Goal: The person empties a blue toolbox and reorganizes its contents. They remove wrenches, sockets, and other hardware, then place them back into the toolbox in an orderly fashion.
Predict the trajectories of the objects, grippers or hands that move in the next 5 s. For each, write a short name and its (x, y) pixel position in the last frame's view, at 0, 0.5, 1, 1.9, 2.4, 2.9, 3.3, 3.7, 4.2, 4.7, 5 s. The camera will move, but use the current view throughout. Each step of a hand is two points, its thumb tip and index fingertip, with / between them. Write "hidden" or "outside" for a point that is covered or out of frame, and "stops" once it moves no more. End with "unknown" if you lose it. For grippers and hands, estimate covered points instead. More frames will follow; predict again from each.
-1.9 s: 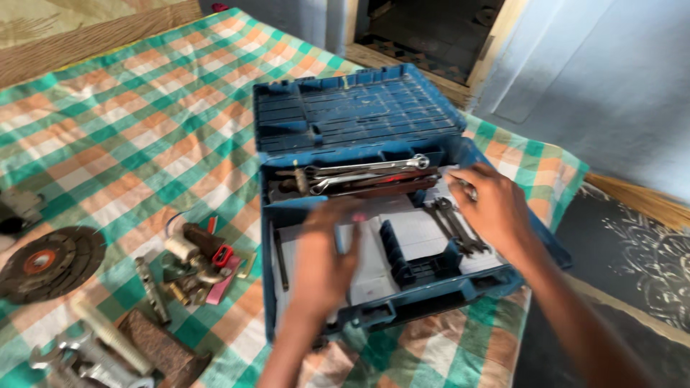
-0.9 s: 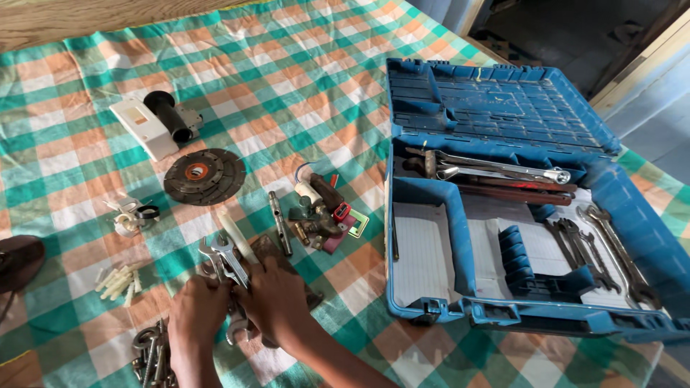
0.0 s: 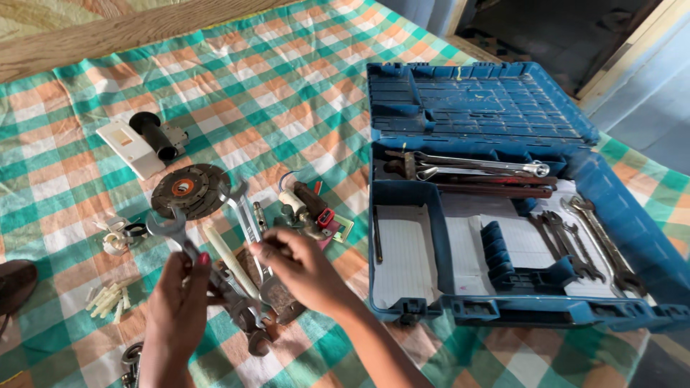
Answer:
large steel open-end wrench: (213, 272) (527, 199) (588, 240) (576, 241) (576, 241) (576, 241) (576, 241) (576, 241) (576, 241) hidden hidden
bright chrome open-end wrench: (250, 232) (583, 154) (606, 236) (580, 218) stops
large dark rusty wrench: (239, 315) (239, 315) (239, 315) (239, 315) (239, 315) (216, 285) (227, 307) (231, 300) (282, 256) (616, 229) (597, 246)
medium steel open-end wrench: hidden hidden hidden hidden hidden (222, 274) (247, 272) (254, 264) (308, 203) (641, 203) (618, 228)
left hand: (205, 259)/(209, 266) (529, 195)/(523, 177) (586, 223)/(572, 219) (509, 185)/(515, 178) (217, 271)/(210, 274) (227, 280)/(219, 295) (219, 287)/(206, 309) (225, 281)/(220, 290) (271, 251)/(264, 240) (616, 202)/(600, 180) (599, 218)/(565, 192)
right hand: (256, 251)/(255, 260) (601, 160)/(589, 144) (629, 254)/(611, 233) (548, 173)/(550, 151) (270, 272)/(257, 259) (256, 319)/(246, 293) (252, 283)/(254, 283) (254, 272)/(259, 276) (315, 219)/(308, 225) (624, 193)/(622, 188) (618, 217)/(625, 216)

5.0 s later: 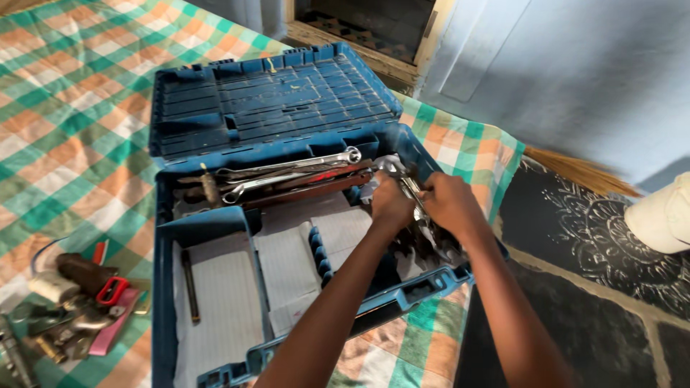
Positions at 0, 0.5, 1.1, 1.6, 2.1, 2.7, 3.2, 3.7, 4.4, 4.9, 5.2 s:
medium steel open-end wrench: (425, 203) (423, 201) (408, 212) (418, 225) (423, 231) (415, 226) stops
cream-handled tool: outside outside outside outside outside outside outside outside outside outside (148, 189)
bunch of dark wrenches: (426, 239) (421, 228) (417, 225) (412, 223) (414, 228) (417, 223) (410, 216) stops
left hand: (412, 196)/(382, 177) (399, 208)/(392, 196) (394, 208)/(386, 209) (393, 206)/(381, 197) (383, 205)/(369, 202) (380, 189)/(368, 184) (84, 317)/(61, 285) outside outside outside (147, 307)/(168, 271)
right hand: (422, 193)/(428, 189) (416, 185)/(413, 183) (401, 179)/(386, 175) (417, 204)/(418, 189) (389, 202)/(388, 191) (404, 184)/(395, 178) (60, 353)/(34, 324) outside outside outside (193, 272)/(189, 230)

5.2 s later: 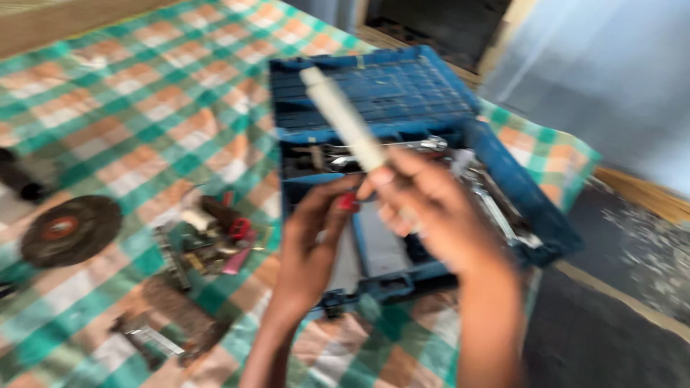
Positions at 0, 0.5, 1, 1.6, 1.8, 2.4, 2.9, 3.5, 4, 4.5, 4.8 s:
cream-handled tool: (350, 127) (502, 194) (497, 199) (492, 205) stops
small dark wrench: (136, 342) (136, 342) (136, 342) (122, 331) (124, 323) (128, 319) (32, 307) (323, 248) (484, 190) (490, 193) hidden
small chrome wrench: (157, 341) (157, 341) (157, 341) (157, 341) (151, 321) (157, 314) (155, 312) (436, 152) (531, 195) (519, 190) hidden
left hand: (346, 205)/(354, 187) (471, 221)/(460, 216) (351, 203)/(344, 185) (121, 332)/(113, 351) (126, 325)/(121, 339) (145, 318)/(132, 333) (38, 306)/(24, 303) (325, 252)/(317, 222) (516, 183)/(478, 169) (516, 180)/(512, 180) (397, 178)/(404, 167)
right hand: (386, 185)/(372, 161) (523, 221)/(505, 196) (438, 196)/(418, 173) (166, 339)/(161, 325) (153, 338)/(157, 324) (157, 345)/(165, 325) (163, 339)/(169, 326) (435, 147)/(422, 139) (535, 199)/(529, 185) (532, 182)/(521, 169) (430, 137)/(420, 107)

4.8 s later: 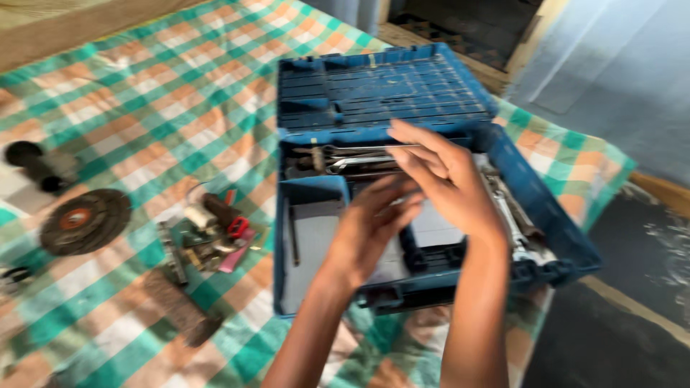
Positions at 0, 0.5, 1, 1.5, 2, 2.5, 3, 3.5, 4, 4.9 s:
rusty flat chisel: (181, 307) (181, 307) (180, 321) (141, 335) (156, 315) (149, 299) (152, 282) stops
thin dark metal rod: hidden hidden hidden hidden hidden hidden hidden hidden (123, 370) (134, 360)
left hand: (383, 197)/(394, 185) (160, 298)/(143, 280) (185, 306)/(175, 276) (110, 360)/(72, 334) outside outside outside (81, 385)/(98, 362) outside (76, 381)/(81, 369)
right hand: (405, 159)/(398, 129) (230, 244)/(219, 241) (222, 255)/(221, 237) (175, 296)/(161, 286) (153, 365)/(153, 319) (139, 321)/(137, 289) outside (104, 374)/(109, 387) outside (133, 367)/(155, 347)

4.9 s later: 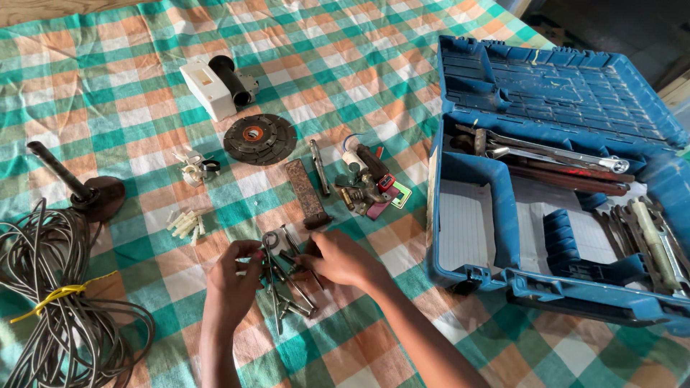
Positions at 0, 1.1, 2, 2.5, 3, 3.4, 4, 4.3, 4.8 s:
thin dark metal rod: (300, 254) (345, 184) (504, 199) (471, 217) hidden hidden hidden hidden (445, 207)
left hand: (258, 255)/(259, 246) (304, 264)/(309, 255) (458, 190)/(453, 189) (454, 199)/(455, 205) (456, 219)/(454, 220) (461, 249)/(450, 234) (464, 214)/(454, 183) (478, 199)/(480, 172) (276, 251)/(275, 225)
right hand: (300, 260)/(314, 250) (355, 199)/(339, 195) (498, 203)/(502, 195) (499, 203)/(486, 193) (534, 166)/(518, 159) (539, 165)/(521, 157) (527, 168)/(511, 157) (525, 166)/(509, 157) (331, 274)/(320, 260)

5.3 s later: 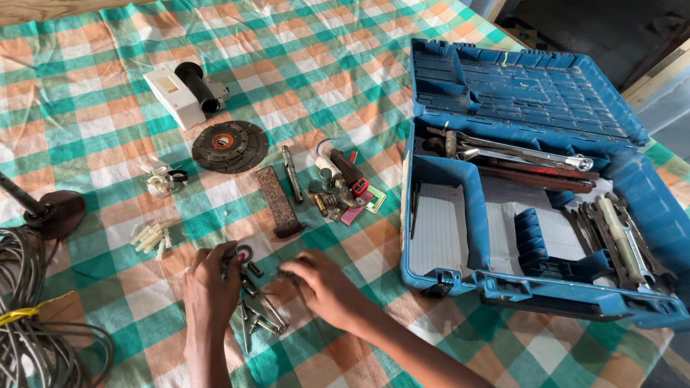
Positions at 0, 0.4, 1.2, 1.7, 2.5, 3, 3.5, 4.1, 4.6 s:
small silver screw: (280, 276) (327, 215) (326, 214) (319, 230) (462, 166) (456, 184) (442, 193) (423, 206) (423, 206)
long thin steel nail: (244, 325) (244, 325) (237, 284) (253, 249) (458, 173) (435, 203) (417, 227) stops
left hand: (233, 260)/(232, 246) (230, 259)/(224, 261) (245, 264)/(236, 269) (242, 232)/(249, 236) (463, 160)/(464, 172) (434, 201)/(435, 193) (418, 200)/(421, 185) (237, 257)/(234, 244) (237, 257)/(240, 249)
right hand: (292, 283)/(281, 269) (336, 225)/(330, 210) (343, 226)/(333, 209) (342, 238)/(321, 226) (470, 177)/(470, 169) (469, 186)/(478, 167) (459, 170)/(477, 133) (257, 288)/(274, 282) (265, 278)/(274, 277)

